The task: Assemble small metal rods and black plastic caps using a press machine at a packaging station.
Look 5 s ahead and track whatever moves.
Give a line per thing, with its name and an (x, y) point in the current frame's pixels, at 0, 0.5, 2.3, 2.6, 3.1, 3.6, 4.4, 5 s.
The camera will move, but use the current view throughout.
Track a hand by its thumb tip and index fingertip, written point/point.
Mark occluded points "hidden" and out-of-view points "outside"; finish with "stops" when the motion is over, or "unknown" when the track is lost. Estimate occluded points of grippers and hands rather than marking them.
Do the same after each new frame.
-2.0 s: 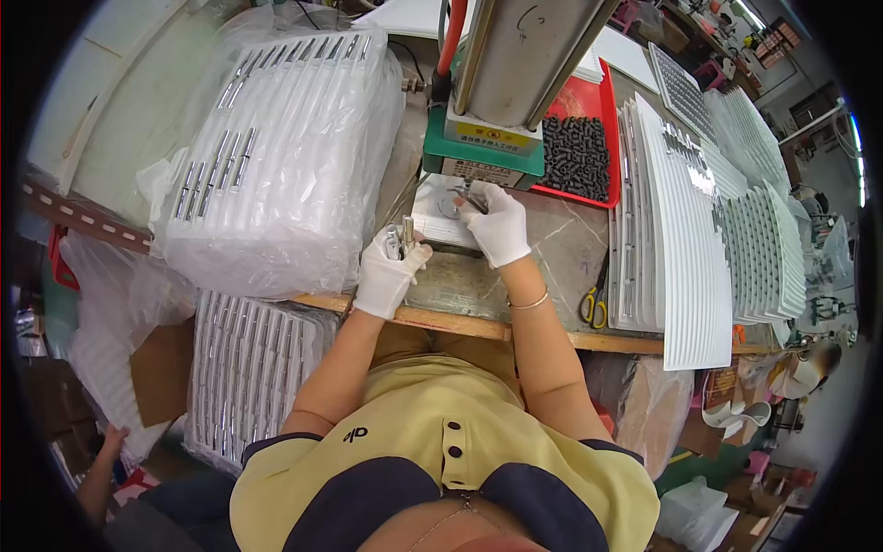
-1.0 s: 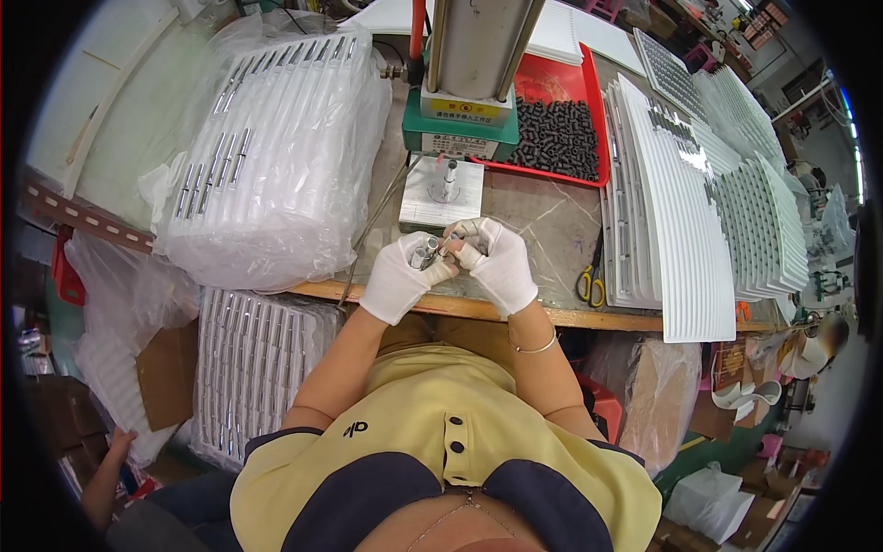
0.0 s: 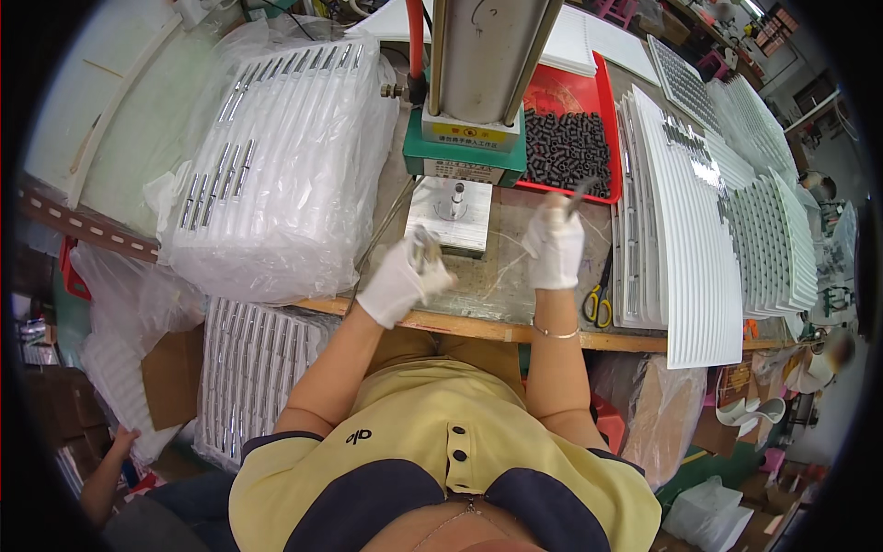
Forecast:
metal tweezers: (577, 197) hidden (414, 318) (413, 312) (430, 305) (490, 282) (457, 295) (427, 307)
bunch of silver tubes: (424, 248) (450, 229) (226, 469) (224, 474) (230, 396) (270, 291) (400, 70) (404, 310)
left hand: (455, 280)/(445, 263) (460, 241)/(442, 229) (223, 473)/(228, 464) (219, 464)/(223, 461) (251, 393)/(247, 393) (309, 302)/(292, 295) (413, 104)/(395, 77) (429, 352)/(418, 297)
right hand: (556, 199)/(544, 211) (472, 216)/(475, 202) (443, 263)/(388, 305) (436, 265)/(390, 304) (453, 267)/(410, 293) (509, 256)/(465, 274) (573, 264)/(545, 265) (465, 268)/(393, 293)

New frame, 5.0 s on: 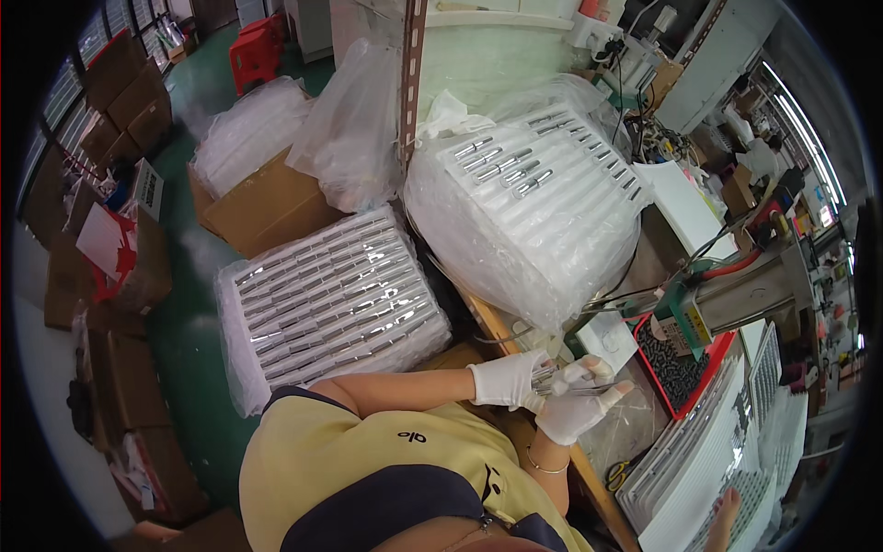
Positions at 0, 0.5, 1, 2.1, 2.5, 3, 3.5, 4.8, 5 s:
metal tweezers: (593, 388) (607, 389) (629, 418) (648, 424) (643, 426) (648, 436) (676, 414) hidden hidden
bunch of silver tubes: (546, 375) (475, 349) (554, 121) (569, 137) hidden hidden hidden hidden hidden
left hand: (549, 414)/(551, 375) (482, 379)/(481, 354) (568, 138)/(547, 123) (570, 145)/(565, 135) (560, 109)/(551, 115) (572, 114)/(558, 116) (575, 132)/(567, 122) (511, 197)/(504, 181) (510, 193)/(510, 180)
right hand: (631, 385)/(587, 364) (640, 384)/(603, 366) (655, 421)/(624, 400) (671, 428)/(649, 409) (666, 428)/(642, 409) (667, 441)/(648, 420) (681, 420)/(675, 419) (684, 405)/(681, 406) (683, 408)/(682, 409)

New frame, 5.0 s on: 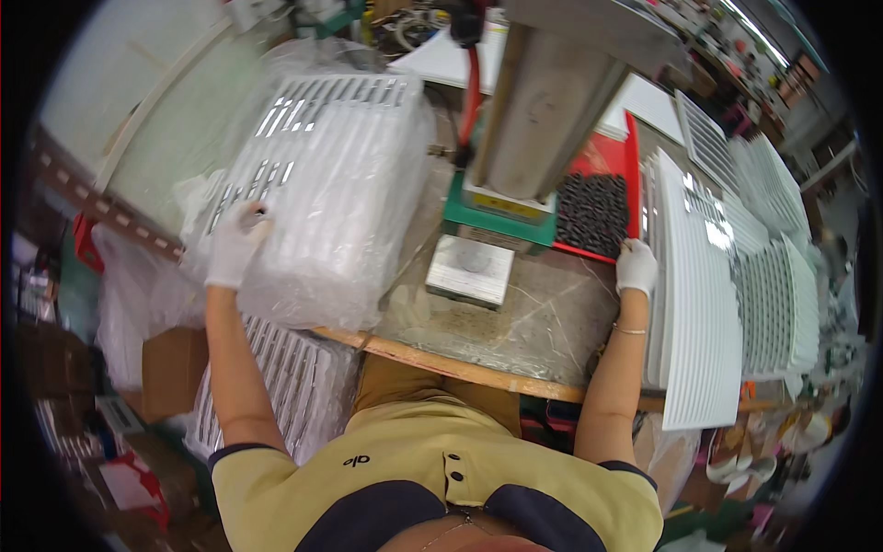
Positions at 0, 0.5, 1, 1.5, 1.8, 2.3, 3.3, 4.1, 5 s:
metal tweezers: hidden (588, 272) (542, 291) (517, 310) (540, 272) (539, 279) (534, 294) (492, 248) (579, 239)
silver metal tube: (258, 213) (510, 282) (519, 281) (450, 290) (456, 322) (473, 321) (474, 303) (476, 251) (478, 248)
black plastic cap: hidden (568, 262) (529, 283) hidden hidden hidden hidden hidden hidden
left hand: (262, 224)/(256, 212) (503, 299)/(504, 286) (517, 292)/(515, 278) (452, 301)/(454, 288) (459, 330)/(463, 313) (467, 334)/(477, 319) (482, 314)/(484, 297) (372, 306)/(369, 275) (252, 188)/(242, 187)
right hand: (626, 243)/(625, 243) (603, 282)/(602, 272) (558, 298)/(564, 296) (512, 320)/(526, 316) (537, 282)/(545, 284) (662, 194)/(666, 197) (520, 309)/(526, 296) (470, 258)/(483, 252) (583, 246)/(588, 249)

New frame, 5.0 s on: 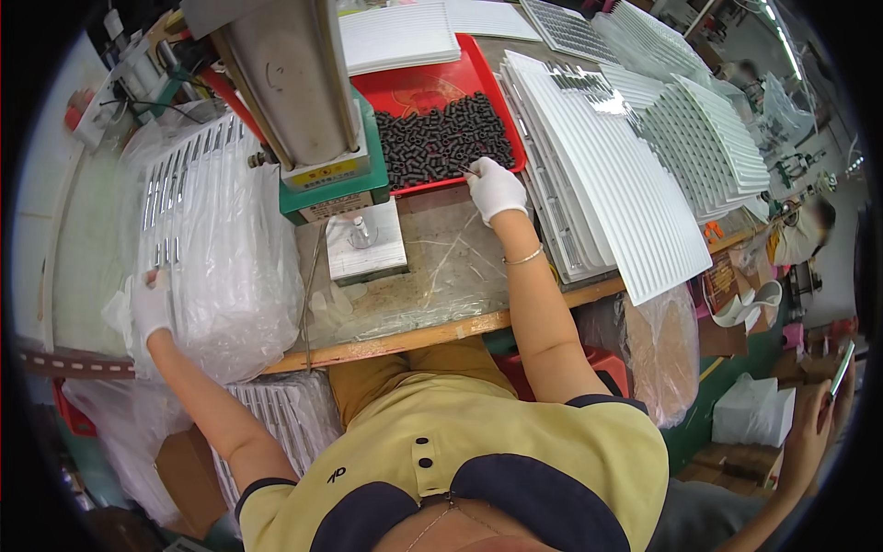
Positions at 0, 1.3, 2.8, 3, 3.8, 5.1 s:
metal tweezers: (465, 170) (431, 226) (576, 70) (442, 212) (381, 224) (436, 248)
silver metal tube: (362, 229) (362, 229) (362, 229) (362, 229) (324, 233) (407, 310)
silver metal tube: (150, 280) (395, 240) (379, 245) (395, 254) (365, 227) (361, 227)
short silver rod: hidden hidden (544, 84) (423, 230) hidden hidden
left hand: (162, 275)/(155, 277) (405, 250)/(397, 238) (386, 261)/(382, 249) (401, 265)/(396, 251) (340, 228)/(327, 219) (418, 317)/(418, 321)
right hand: (471, 174)/(479, 174) (452, 222)/(451, 218) (543, 88)/(538, 95) (437, 225)/(440, 220) (369, 229)/(375, 217) (456, 222)/(423, 253)

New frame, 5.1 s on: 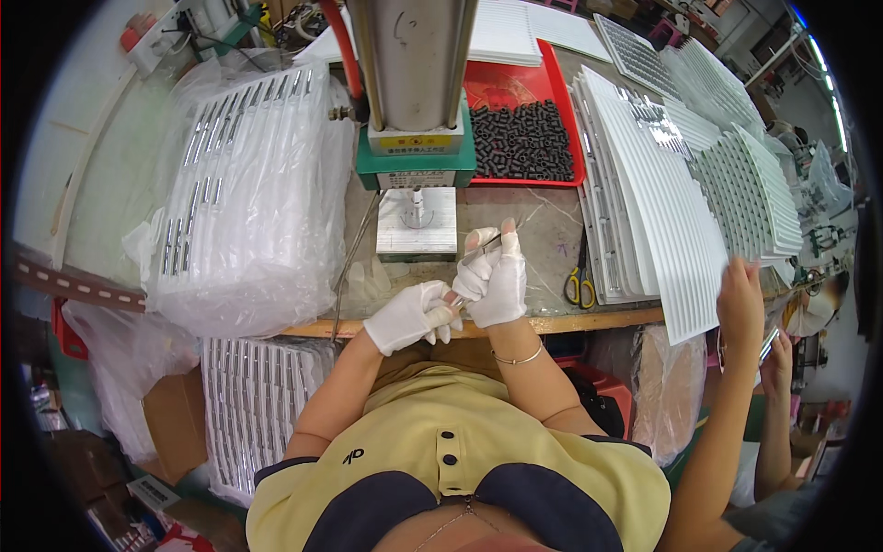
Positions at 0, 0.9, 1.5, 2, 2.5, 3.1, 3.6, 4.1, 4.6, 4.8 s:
metal tweezers: (490, 243) (526, 224) (547, 169) (513, 211) hidden hidden (483, 214) (455, 219) (428, 214) (439, 217)
silver metal tube: (450, 299) (171, 231) hidden hidden hidden hidden hidden hidden hidden hidden
silver metal tube: (418, 206) (418, 206) (418, 206) (418, 206) (418, 206) (418, 206) (418, 206) (390, 222) hidden hidden
bunch of silver tubes: hidden hidden (162, 226) (441, 235) (432, 242) (416, 267) (436, 252) (391, 234) (368, 222) (397, 260)
silver metal tube: hidden hidden hidden hidden hidden hidden hidden (444, 233) (419, 211) (419, 208)
left hand: (457, 308)/(454, 313) (178, 223)/(164, 229) (167, 229)/(168, 229) (454, 245)/(437, 237) (444, 254)/(433, 248) (425, 277)/(424, 261) (453, 262)/(446, 254) (429, 238)/(417, 226) (380, 231)/(376, 228) (402, 268)/(402, 260)
right hand: (514, 222)/(477, 245) (532, 236)/(531, 233) (548, 174)/(553, 174) (536, 213)/(534, 206) (575, 159)/(574, 154) (636, 125)/(641, 126) (482, 226)/(482, 215) (443, 236)/(450, 222) (418, 224)/(432, 209) (436, 243)/(439, 219)

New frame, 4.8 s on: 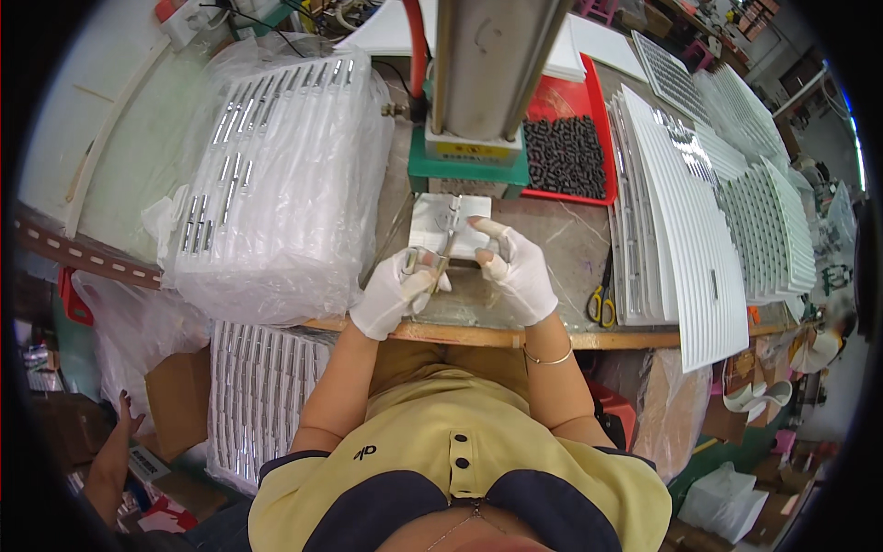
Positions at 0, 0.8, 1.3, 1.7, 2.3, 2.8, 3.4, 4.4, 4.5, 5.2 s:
metal tweezers: (474, 223) (519, 239) (569, 232) (533, 192) (526, 186) (551, 184) hidden (547, 195) (533, 188) (516, 181)
bunch of silver tubes: (430, 262) (463, 281) (480, 292) (425, 225) (416, 213) (455, 214) (498, 292) (238, 162) (238, 159) (442, 256)
left hand: (435, 271)/(434, 263) (464, 282)/(480, 290) (479, 306)/(481, 293) (447, 239)/(431, 219) (432, 215)/(414, 205) (456, 224)/(446, 212) (500, 308)/(495, 305) (248, 177)/(228, 175) (247, 177)/(231, 174) (463, 270)/(453, 255)
right hand: (473, 251)/(476, 226) (545, 219)/(520, 214) (590, 218)/(560, 213) (541, 195)/(547, 198) (530, 188)/(538, 193) (542, 203)/(535, 203) (607, 233)/(579, 233) (556, 198)/(561, 202) (544, 191)/(550, 196) (533, 183)/(534, 184)

